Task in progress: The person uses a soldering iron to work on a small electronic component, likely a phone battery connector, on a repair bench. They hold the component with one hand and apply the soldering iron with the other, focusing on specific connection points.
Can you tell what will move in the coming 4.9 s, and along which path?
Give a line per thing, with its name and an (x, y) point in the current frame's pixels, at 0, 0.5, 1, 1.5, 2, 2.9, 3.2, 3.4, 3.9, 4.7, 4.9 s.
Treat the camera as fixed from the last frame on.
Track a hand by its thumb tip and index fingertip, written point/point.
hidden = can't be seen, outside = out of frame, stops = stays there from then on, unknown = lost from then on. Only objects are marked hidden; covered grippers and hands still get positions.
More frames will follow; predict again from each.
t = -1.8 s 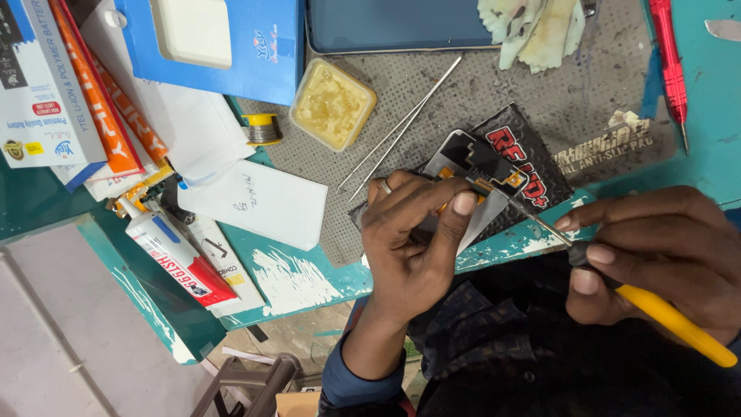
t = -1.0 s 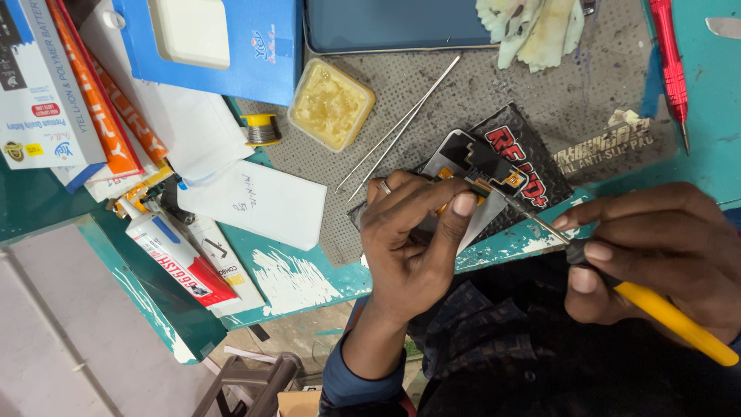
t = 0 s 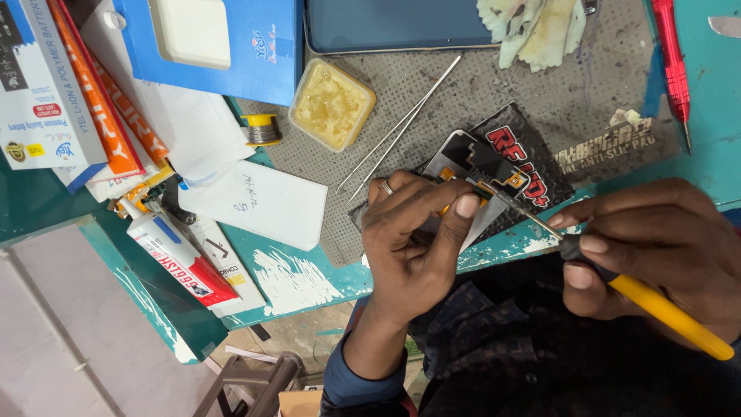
yellow-handled soldering iron: (618, 281) (625, 285) (628, 292) (623, 291) (620, 287) (620, 287) (695, 256) (720, 235) (706, 221) (700, 226) outside
phone display panel with silver back and flex cable: (453, 199) (453, 199) (454, 199) (454, 199) (453, 198) (454, 198) (461, 200) (449, 213) (448, 212) (444, 203) (427, 232)
left hand: (476, 199)/(473, 188) (475, 197)/(470, 186) (474, 193)/(468, 185) (475, 194)/(469, 186) (475, 194)/(469, 186) (473, 195)/(468, 187) (452, 186)/(446, 172) (394, 203)/(390, 205) (429, 192)/(422, 170) (442, 254)/(393, 181) (412, 266)/(407, 174)
right hand: (566, 262)/(595, 248) (569, 270)/(597, 258) (571, 284)/(602, 260) (572, 271)/(602, 258) (574, 268)/(604, 255) (571, 271)/(600, 255) (647, 231)/(663, 218) (682, 208)/(684, 173) (670, 188)/(694, 160) (674, 193)/(695, 160) (730, 170)/(727, 147)

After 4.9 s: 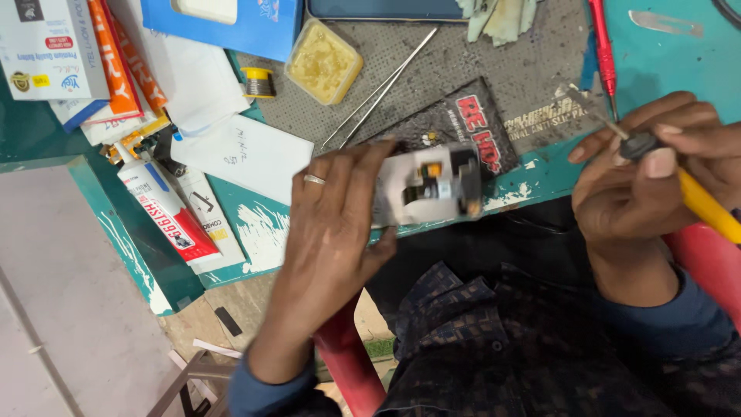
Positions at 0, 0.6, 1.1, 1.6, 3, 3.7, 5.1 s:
yellow-handled soldering iron: (680, 183) (670, 185) (673, 187) (668, 172) (569, 277) (561, 278) (558, 275)
phone display panel with silver back and flex cable: (399, 189) (442, 131) (444, 127) (446, 130) (469, 127) stops
left hand: (385, 231)/(385, 135) (408, 154)/(456, 94) (448, 209)/(406, 136) (421, 226)/(409, 191) (450, 235)/(448, 195) (453, 242)/(450, 202) (451, 241)/(451, 202)
right hand: (653, 150)/(653, 134) (648, 157)/(664, 137) (648, 158)/(654, 139) (666, 169)/(660, 132) (528, 253)/(548, 248) (522, 254)/(535, 252) (520, 253)/(534, 247)

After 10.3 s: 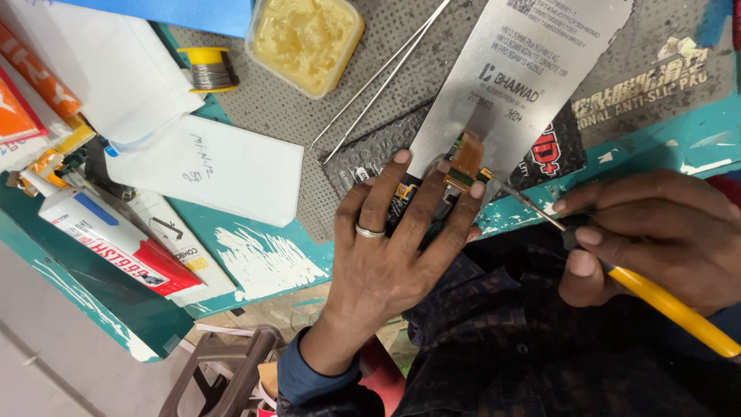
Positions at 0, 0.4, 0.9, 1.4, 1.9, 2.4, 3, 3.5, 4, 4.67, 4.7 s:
yellow-handled soldering iron: (618, 273) (604, 271) (633, 274) (716, 202) (717, 208) (719, 218) (719, 221) (678, 225) (641, 253) (624, 252) (625, 252)
left hand: (479, 237)/(477, 192) (479, 237)/(477, 192) (475, 231)/(475, 191) (442, 163)/(419, 126) (477, 113)/(470, 85) (484, 143)/(474, 135) (467, 156)/(486, 122) (466, 156)/(489, 128) (481, 149)/(494, 124) (481, 156)/(503, 122) (483, 155)/(503, 121)
right hand: (570, 238)/(593, 240) (558, 240)/(578, 237) (584, 240)/(610, 237) (679, 179)/(691, 151) (681, 183)/(695, 166) (684, 193)/(680, 177) (675, 193)/(687, 182) (632, 190)/(661, 192) (594, 213)/(628, 215) (577, 216)/(606, 214) (576, 216)/(606, 214)

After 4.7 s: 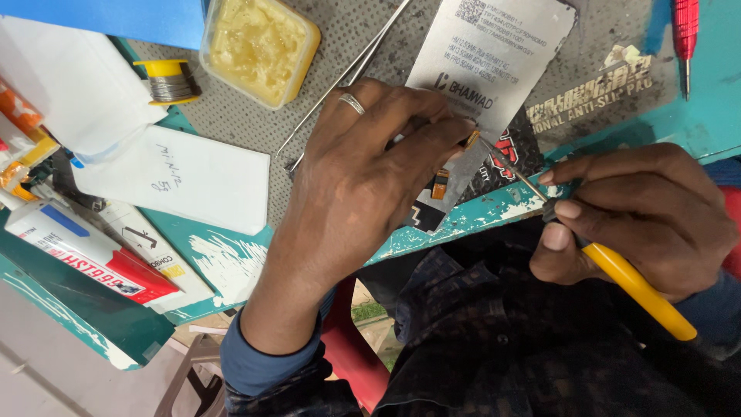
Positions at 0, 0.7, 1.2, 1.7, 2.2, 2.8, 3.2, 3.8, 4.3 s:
yellow-handled soldering iron: (591, 249) (588, 250) (581, 254) (576, 257) (580, 256) (585, 251) (579, 254) (572, 260) (571, 261)
right hand: (545, 215)/(572, 213) (540, 214)/(567, 211) (536, 221)/(559, 214) (532, 225)/(555, 221) (536, 229)/(553, 220) (543, 217)/(565, 213) (533, 232)/(558, 223) (530, 231)/(547, 227) (528, 231)/(546, 228)

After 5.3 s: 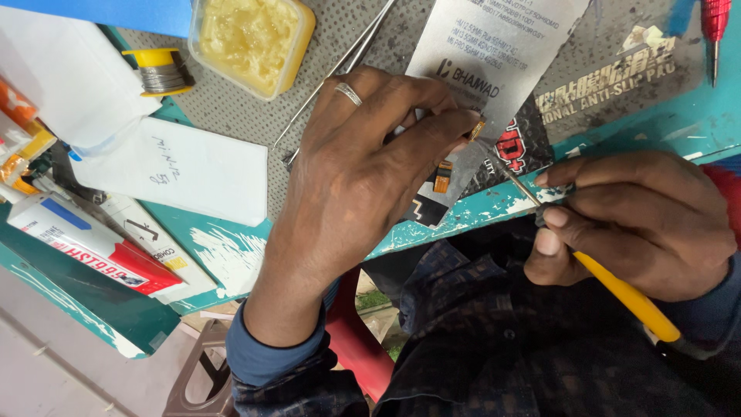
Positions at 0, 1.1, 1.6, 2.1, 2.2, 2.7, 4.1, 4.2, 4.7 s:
yellow-handled soldering iron: (580, 256) (710, 197) (735, 179) (735, 179) (737, 176) (736, 175) (736, 157) stops
phone display panel with silver back and flex cable: (472, 91) (467, 83) (462, 78) (459, 67) (458, 64) (471, 66) (356, 146) (357, 141) (372, 169)
left hand: (463, 152)/(471, 120) (462, 169)/(460, 113) (421, 149)/(431, 124) (444, 121)/(393, 14) (450, 116)/(396, 0) (442, 118)/(391, 52) (338, 173)/(377, 102) (351, 167)/(392, 95) (361, 213)/(349, 113)
right hand: (539, 222)/(557, 221) (677, 177)/(654, 134) (694, 152)/(702, 117) (699, 154)/(707, 119) (702, 150)/(705, 116) (709, 142)/(734, 109) (709, 121)/(728, 97) (710, 123)/(729, 98) (717, 119)/(738, 94)

